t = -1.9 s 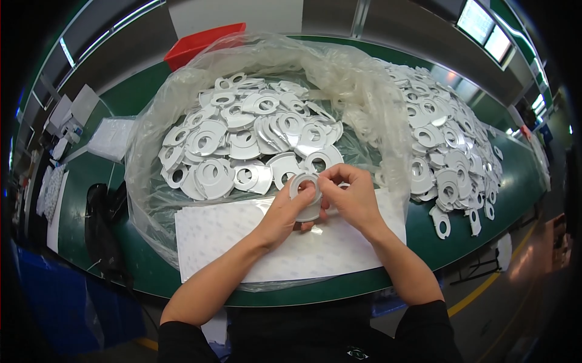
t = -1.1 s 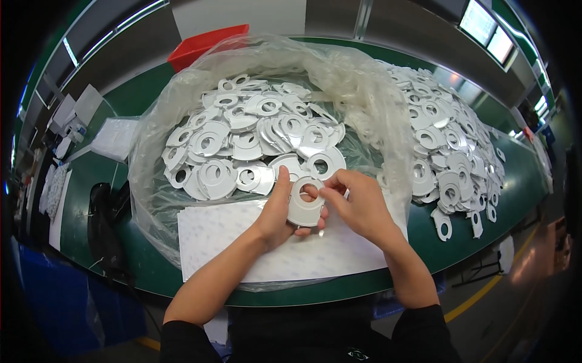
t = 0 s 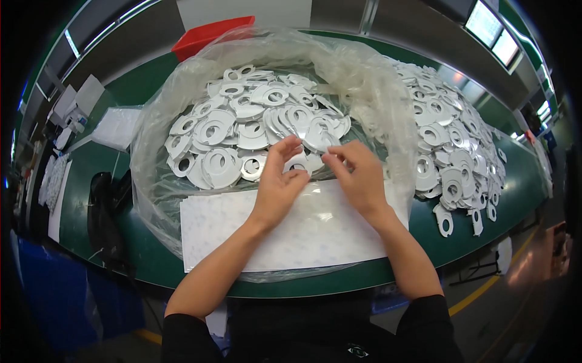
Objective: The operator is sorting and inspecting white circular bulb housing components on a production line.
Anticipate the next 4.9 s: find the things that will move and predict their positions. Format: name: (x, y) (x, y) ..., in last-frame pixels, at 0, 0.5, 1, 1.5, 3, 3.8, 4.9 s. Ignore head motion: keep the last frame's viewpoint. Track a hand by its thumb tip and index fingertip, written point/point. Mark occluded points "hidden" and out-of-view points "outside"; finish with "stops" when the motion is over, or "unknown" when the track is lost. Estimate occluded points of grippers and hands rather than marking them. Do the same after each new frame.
white bulb housing plate: (331, 151) (276, 162) (286, 163) (296, 171) (305, 181) stops
translucent ring sticker: hidden hidden hidden (341, 147) (307, 172) (305, 173) hidden
left hand: (307, 175)/(296, 140) (251, 143)/(288, 142) (259, 145)/(297, 143) (288, 163)/(307, 156) (276, 157)/(317, 175) (279, 157)/(319, 176) (303, 177)/(312, 172)
right hand: (327, 163)/(329, 155) (296, 225)/(294, 210) (294, 243)/(293, 229) (354, 153)/(361, 149) (326, 169)/(333, 162) (319, 173)/(326, 167) (334, 180)/(327, 163)

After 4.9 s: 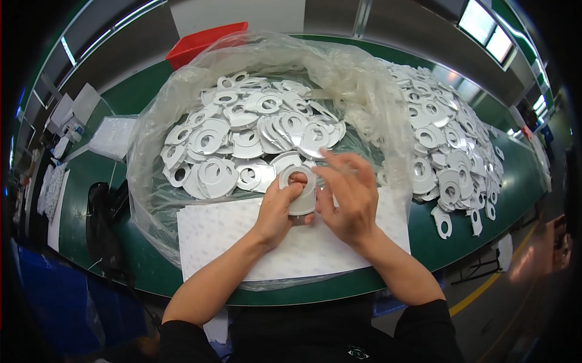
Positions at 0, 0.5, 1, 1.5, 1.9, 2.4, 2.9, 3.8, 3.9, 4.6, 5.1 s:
white bulb housing plate: (299, 190) (307, 197) (309, 207) (310, 201) (316, 198) stops
left hand: (298, 184)/(307, 179) (311, 192)/(320, 189) (283, 167)/(328, 196) (290, 167)/(326, 195) (299, 165)/(328, 198) (299, 164)/(331, 190) unknown
right hand: (329, 186)/(322, 170) (323, 180)/(321, 180) (312, 189)/(338, 194) (327, 193)/(336, 185) (330, 178)/(339, 184) (329, 174)/(327, 173) stops

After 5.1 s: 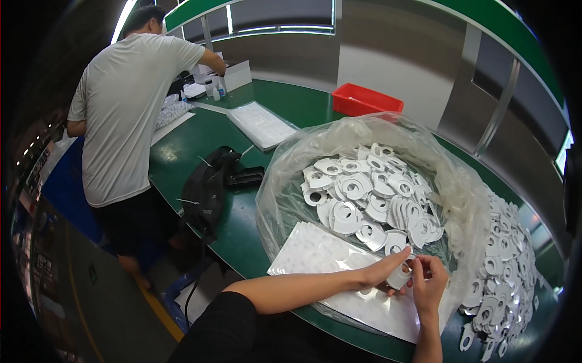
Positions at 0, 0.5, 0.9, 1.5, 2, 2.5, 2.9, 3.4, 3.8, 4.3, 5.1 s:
white bulb housing plate: (401, 272) (401, 274) (405, 271) (408, 268) (405, 268) (402, 268) (398, 265) (397, 265) (395, 265) (392, 260) (395, 258)
left hand: (410, 247)/(412, 276) (411, 252)/(411, 276) (410, 247)/(411, 270) (412, 243)/(413, 265) (412, 243)/(413, 266) (402, 242)/(412, 266) (393, 234)/(409, 262) (394, 232)/(411, 264) (391, 232)/(409, 263) (392, 235)/(404, 258) (398, 238)/(404, 255)
right hand: (417, 261)/(417, 259) (410, 264)/(417, 265) (404, 268)/(418, 261) (408, 266)/(420, 255) (408, 267)/(419, 254) (407, 267)/(417, 255) (408, 268)/(416, 251) (414, 266)/(414, 255) (416, 264)/(412, 253) (401, 261)/(405, 249) (406, 250)/(406, 253)

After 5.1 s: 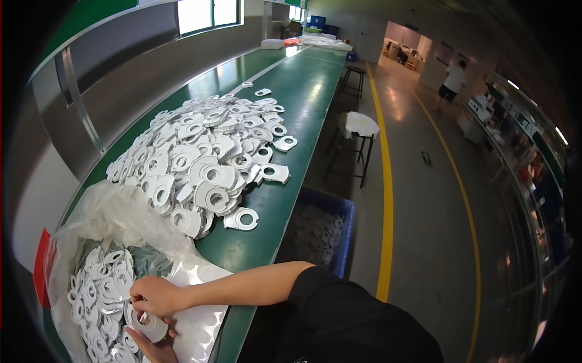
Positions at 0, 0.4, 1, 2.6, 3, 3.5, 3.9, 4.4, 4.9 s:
white bulb housing plate: (146, 322) (138, 291) hidden hidden hidden hidden hidden hidden hidden
white bulb housing plate: (132, 317) (132, 317) (132, 317) (129, 320) (129, 323) (131, 324) (132, 324) (124, 334) (125, 327)
left hand: (125, 325)/(144, 310) (123, 329)/(139, 312) (133, 322)/(149, 310) (122, 314)/(131, 318) (113, 323)/(122, 312) (118, 327)/(125, 316) (119, 327)/(126, 315) (114, 342)/(116, 326) (117, 334)/(118, 320)
right hand: (138, 310)/(143, 305) (131, 266)/(134, 269) (158, 305)/(149, 299) (157, 298)/(155, 294) (160, 299)/(158, 297) (162, 320)/(158, 316) (184, 346)/(173, 340) (171, 339)/(160, 330) (172, 336)/(165, 331)

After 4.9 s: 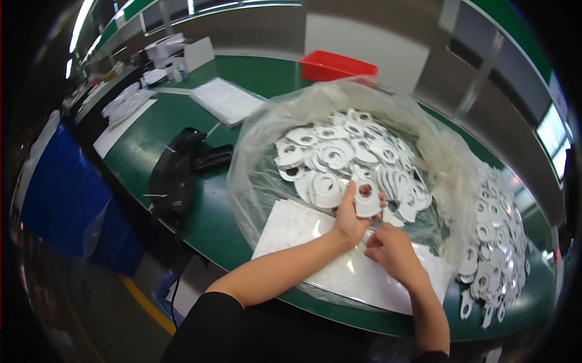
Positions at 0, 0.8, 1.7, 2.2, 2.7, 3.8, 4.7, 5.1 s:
white bulb housing plate: (366, 198) (389, 230) (380, 228) (381, 228) (381, 229) (381, 232) (385, 244) (381, 237)
left hand: (348, 181)/(369, 188) (381, 200)/(402, 225) (375, 202)/(394, 228) (376, 202)/(393, 230) (380, 205)/(393, 231) (385, 232)/(390, 231) (387, 208)/(396, 243) (378, 194)/(392, 234)
right hand: (368, 253)/(374, 248) (410, 227)/(407, 228) (397, 230)/(396, 232) (397, 230)/(396, 231) (395, 230)/(395, 232) (399, 231)/(396, 230) (390, 233)/(407, 250) (391, 241)/(404, 247)

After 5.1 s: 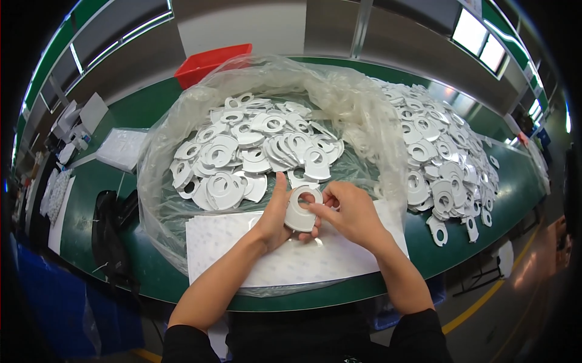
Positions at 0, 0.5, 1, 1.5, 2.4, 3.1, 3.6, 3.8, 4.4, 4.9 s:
white bulb housing plate: (303, 209) (315, 197) hidden hidden hidden hidden hidden hidden hidden hidden
white bulb housing plate: (225, 191) (225, 191) (219, 181) (227, 188) (308, 201) (305, 203) stops
left hand: (275, 171)/(313, 202) (296, 177)/(316, 187) (241, 188)/(220, 177) (244, 189)/(240, 165) (292, 182)/(321, 186) (285, 183)/(320, 193) (283, 182)/(319, 196) (282, 182)/(319, 195) (290, 184)/(318, 196) (305, 202)/(316, 197)
right hand: (312, 210)/(332, 208) (335, 181)/(337, 191) (371, 157)/(370, 148) (297, 277)/(291, 259) (309, 277)/(308, 270) (321, 193)/(320, 195) (316, 194)/(319, 198) (316, 195)/(318, 199) (315, 196)/(317, 199) (318, 190)/(319, 186)

